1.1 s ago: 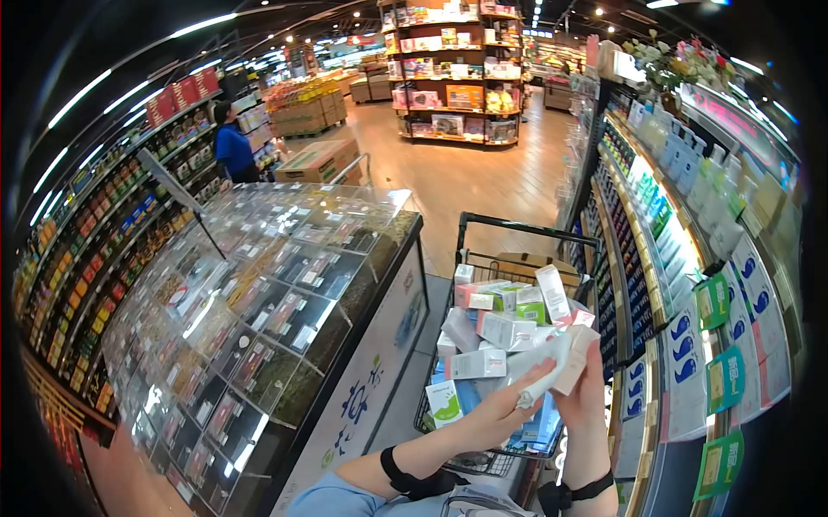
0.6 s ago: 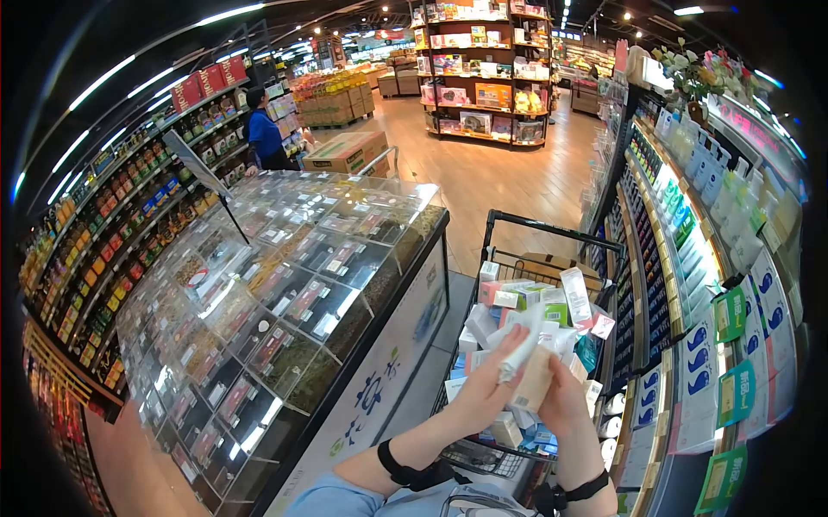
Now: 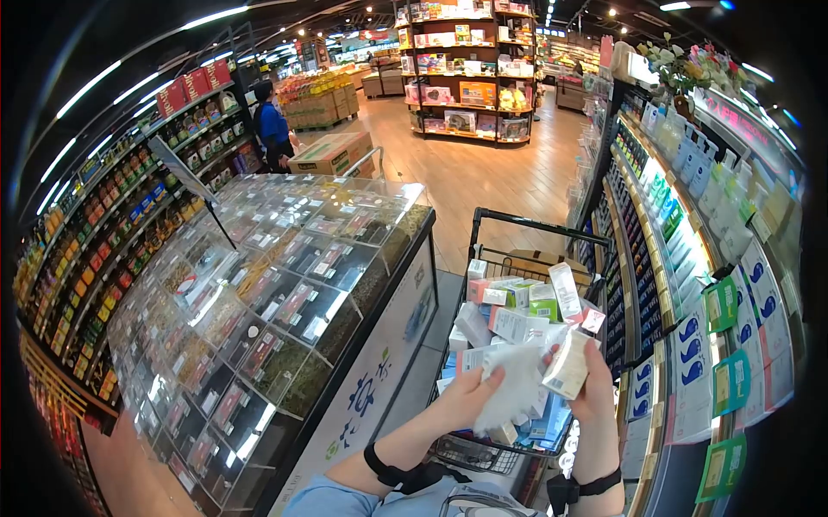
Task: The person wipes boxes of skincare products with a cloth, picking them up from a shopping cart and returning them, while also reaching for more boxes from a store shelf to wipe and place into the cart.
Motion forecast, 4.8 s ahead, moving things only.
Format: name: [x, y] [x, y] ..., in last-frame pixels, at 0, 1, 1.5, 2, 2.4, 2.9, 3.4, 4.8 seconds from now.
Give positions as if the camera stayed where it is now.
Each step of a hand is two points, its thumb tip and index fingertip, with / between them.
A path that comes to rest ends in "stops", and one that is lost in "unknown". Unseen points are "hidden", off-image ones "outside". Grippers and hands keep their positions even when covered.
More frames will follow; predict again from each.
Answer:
white wiping cloth: [512, 384] [522, 405] [490, 359] [529, 372] [486, 371] [494, 399] [521, 357] [441, 384]
cream skincare box: [568, 363] [563, 352] [540, 375] [562, 369] [526, 355] [527, 361] [545, 374] [556, 430]
left hand: [505, 377]/[511, 371] [506, 373]/[526, 380] [468, 347]/[496, 350] [528, 414]/[539, 367] [492, 386]/[499, 364] [476, 364]/[503, 366] [518, 403]/[539, 356] [424, 369]/[434, 369]
right hand: [591, 342]/[570, 337] [565, 365]/[592, 326] [535, 385]/[558, 344] [586, 352]/[556, 336] [546, 361]/[543, 340] [518, 384]/[552, 343] [559, 358]/[541, 343] [556, 432]/[570, 425]

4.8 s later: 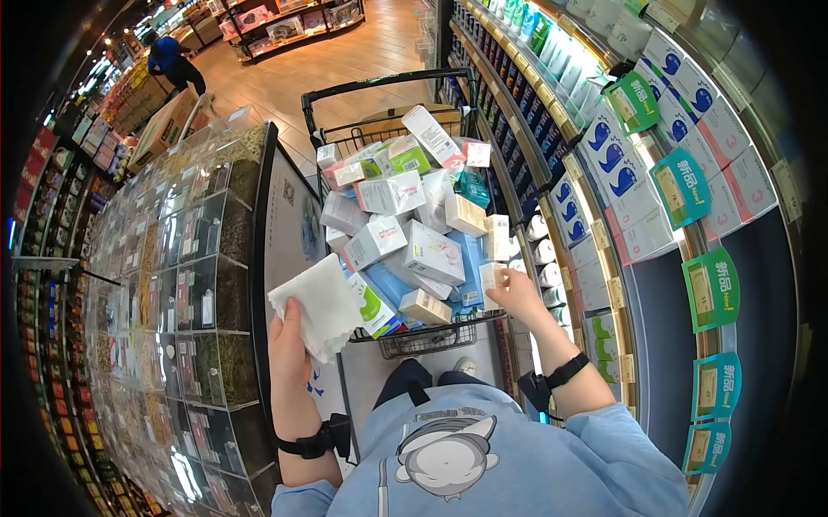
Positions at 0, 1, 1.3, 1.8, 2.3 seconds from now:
white wiping cloth: [320, 305] [348, 334] [359, 340] [376, 361] hidden
black shopping cart: [408, 226] [415, 220] [420, 224] [436, 235] [453, 241]
left hand: [289, 300]/[305, 291] [321, 317]/[333, 311] [344, 319]/[346, 317] [367, 337]/[366, 327] [306, 291]/[316, 288]
right hand: [489, 292]/[502, 278] [496, 326]/[499, 322] [485, 317]/[482, 319] [506, 311]/[502, 318] [584, 315]/[590, 309]

